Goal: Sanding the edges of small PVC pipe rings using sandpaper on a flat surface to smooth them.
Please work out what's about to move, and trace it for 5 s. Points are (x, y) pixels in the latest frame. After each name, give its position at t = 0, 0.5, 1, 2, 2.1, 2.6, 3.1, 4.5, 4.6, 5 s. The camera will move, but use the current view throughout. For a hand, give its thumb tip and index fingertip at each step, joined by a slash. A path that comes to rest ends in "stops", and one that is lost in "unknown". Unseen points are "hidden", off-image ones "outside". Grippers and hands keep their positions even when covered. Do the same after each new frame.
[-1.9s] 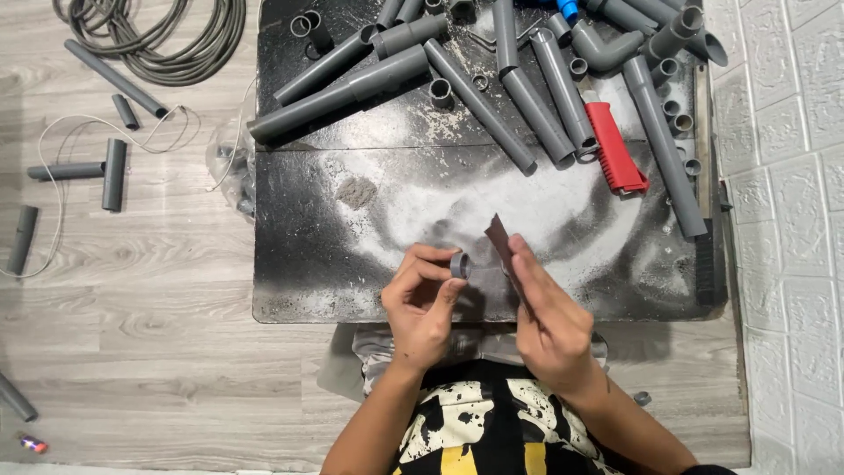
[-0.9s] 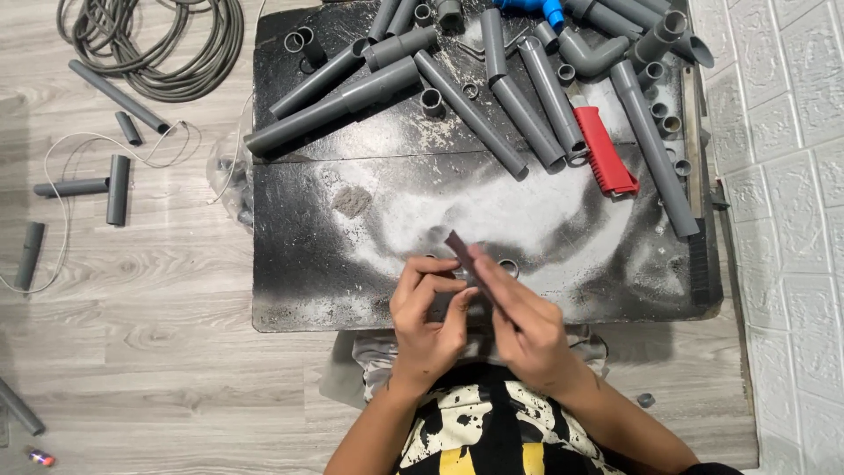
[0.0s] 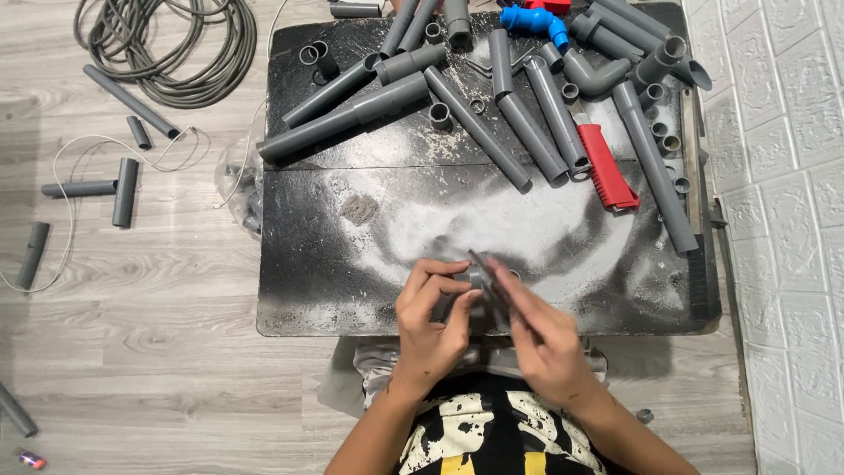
folded brown sandpaper: (489, 278) (479, 258) (498, 257) (481, 262) (474, 259) (475, 264) (484, 265) (548, 254) (501, 267) (477, 269)
small gray PVC ring: (472, 278) (487, 283) (471, 276) (482, 280) (482, 278) (470, 269) (487, 280) (476, 290) (483, 292) (473, 276)
right hand: (510, 317)/(505, 271) (499, 302)/(495, 258) (513, 298)/(511, 252) (480, 320)/(484, 259) (490, 303)/(484, 259) (491, 309)/(482, 264) (507, 301)/(493, 260) (557, 289)/(564, 263) (515, 312)/(522, 280) (499, 317)/(492, 271)

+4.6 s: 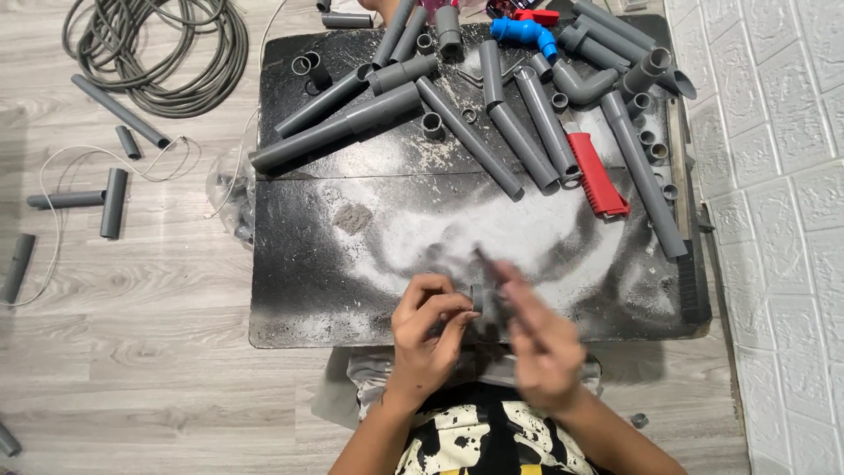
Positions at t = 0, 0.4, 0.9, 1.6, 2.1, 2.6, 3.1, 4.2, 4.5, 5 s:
folded brown sandpaper: (494, 274) (471, 276) (479, 271) (507, 228) stops
small gray PVC ring: (476, 300) (467, 284) (470, 287) (471, 308) (468, 315) (536, 244) (498, 282) (494, 318) stops
small gray PVC ring: (426, 280) (426, 280) (426, 280) (426, 280) (426, 280) (422, 278) (418, 276) (463, 313) (470, 316) (470, 315)
small gray PVC ring: (503, 287) (503, 287) (503, 287) (503, 287) (503, 287) (503, 287) (503, 287) (488, 319) stops
left hand: (470, 307)/(469, 305) (463, 294)/(460, 286) (467, 297)/(464, 295) (464, 309)/(465, 315) (464, 323)/(465, 319) (425, 275)/(443, 274) (430, 292)/(422, 264) (475, 329)/(473, 301) (479, 334)/(475, 307) (481, 332)/(475, 305)
right hand: (508, 319)/(515, 287) (493, 324)/(485, 279) (514, 297)/(505, 256) (487, 319)/(475, 292) (518, 302)/(533, 271) (533, 252)/(533, 252) (502, 293)/(504, 294) (487, 335)/(495, 311) (487, 335)/(502, 293) (488, 337)/(491, 310)

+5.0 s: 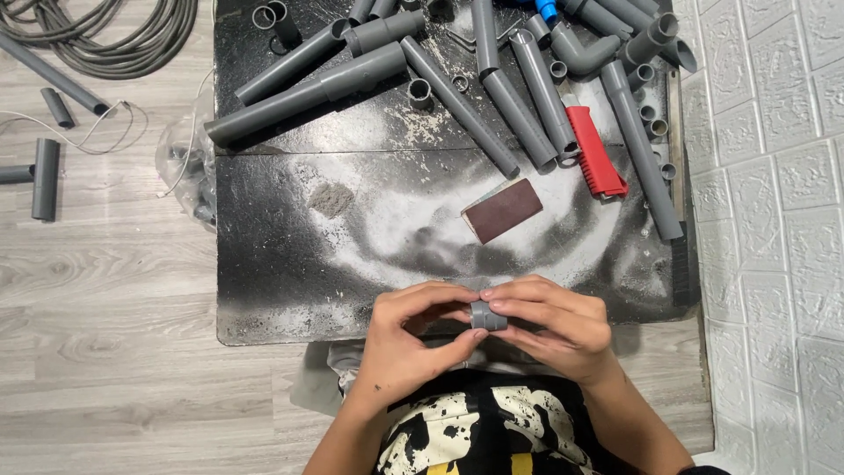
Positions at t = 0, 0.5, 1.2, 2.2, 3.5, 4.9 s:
small gray PVC ring: (501, 317) (499, 323) (492, 323) (486, 388) (483, 386) hidden
small gray PVC ring: (477, 315) (476, 321) (470, 321) (462, 391) (456, 390) (367, 250)
small gray PVC ring: (489, 317) (487, 322) (480, 322) (474, 391) (469, 390) (391, 243)
left hand: (485, 330)/(478, 301) (483, 340)/(477, 307) (477, 342)/(461, 296) (455, 409)/(509, 303) (453, 410)/(481, 298) (492, 263)/(483, 227)
right hand: (491, 334)/(495, 305) (489, 337)/(492, 307) (479, 339)/(483, 297) (470, 400)/(474, 361) (474, 389)/(467, 372) (506, 230)/(501, 223)

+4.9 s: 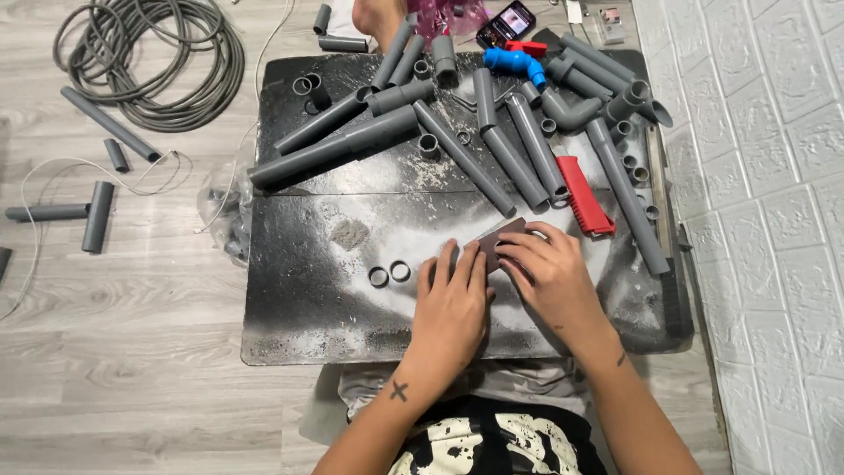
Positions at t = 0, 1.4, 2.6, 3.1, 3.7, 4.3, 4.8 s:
small gray PVC ring: hidden (510, 248) hidden (506, 258) (504, 269) (493, 300) (495, 323)
small gray PVC ring: (378, 277) (378, 277) (378, 277) (378, 277) (378, 277) (388, 275) (477, 320)
small gray PVC ring: (400, 272) (400, 272) (400, 272) (400, 272) (400, 272) (409, 274) (485, 322)
left hand: (490, 289)/(482, 257) (506, 321)/(488, 282) (503, 318)/(486, 281) (500, 317)/(486, 280) (451, 303)/(455, 274) (400, 287)/(399, 268) (482, 331)/(486, 304)
right hand: (502, 260)/(498, 253) (507, 263)/(506, 237) (499, 272)/(485, 252) (511, 260)/(498, 248) (499, 282)/(503, 246) (488, 312)/(489, 292) (493, 337)/(494, 314)

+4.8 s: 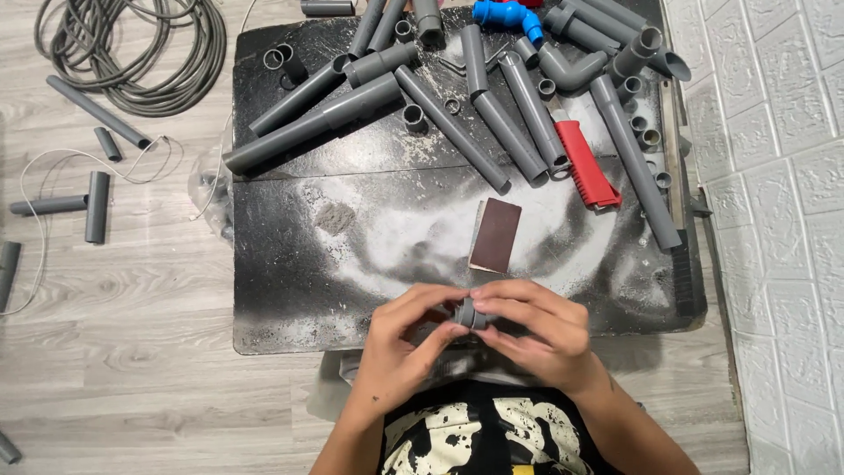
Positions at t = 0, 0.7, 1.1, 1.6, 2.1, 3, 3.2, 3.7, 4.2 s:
small gray PVC ring: (480, 315) (493, 334) (485, 343) (481, 348) (477, 350) (473, 351) (471, 343) stops
small gray PVC ring: (460, 313) (457, 337) (460, 342) (458, 348) (455, 349) (451, 347) stops
small gray PVC ring: (470, 314) (479, 334) (473, 342) (470, 348) (466, 349) (462, 350) stops
left hand: (465, 325)/(470, 295) (464, 354)/(465, 322) (466, 358)/(463, 327) (467, 363)/(461, 332) (462, 364)/(459, 335) (460, 369)/(453, 333) stops
right hand: (478, 330)/(478, 306) (482, 347)/(489, 321) (477, 358)/(480, 330) (476, 362)/(474, 337) (474, 363)/(469, 341) (463, 368)/(456, 336) (459, 361)/(452, 328) stops

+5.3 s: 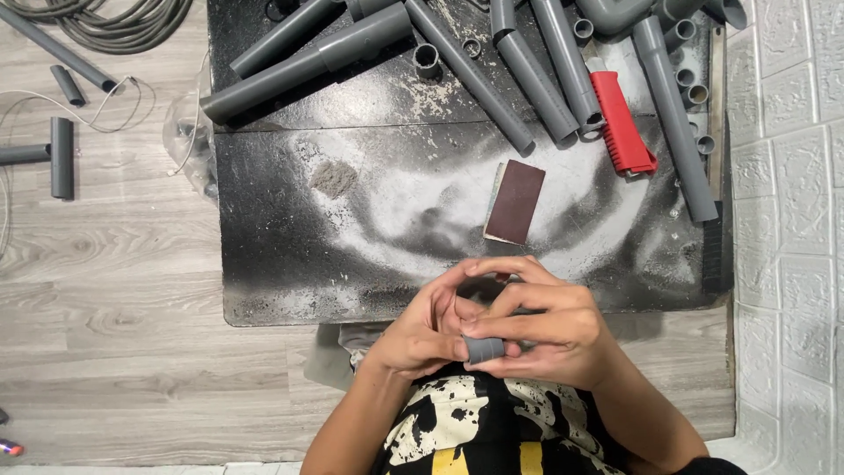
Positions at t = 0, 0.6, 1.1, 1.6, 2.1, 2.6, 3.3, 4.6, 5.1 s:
small gray PVC ring: (498, 347) (489, 340) (487, 325) (492, 340) (488, 321) (492, 326) (512, 206) (512, 194) (522, 208)
small gray PVC ring: (472, 348) (464, 343) (462, 326) (466, 341) (466, 327) (479, 318) (377, 214) stops
small gray PVC ring: (485, 348) (477, 341) (475, 326) (479, 340) (478, 324) (485, 323) (409, 216) stops
left hand: (471, 361)/(495, 266) (464, 351)/(485, 268) (457, 329)/(479, 264) (463, 340)/(483, 267) (451, 317)/(466, 293) (467, 327)/(467, 296) (480, 256)/(489, 231) (513, 283)/(499, 239) (513, 282)/(499, 241)
right hand: (465, 359)/(465, 336) (455, 349)/(459, 326) (454, 344)/(466, 307) (459, 343)/(468, 321) (465, 340)/(466, 305) (485, 346)/(490, 308) (509, 217)/(506, 213) (514, 203)/(505, 206) (527, 217)/(517, 216)

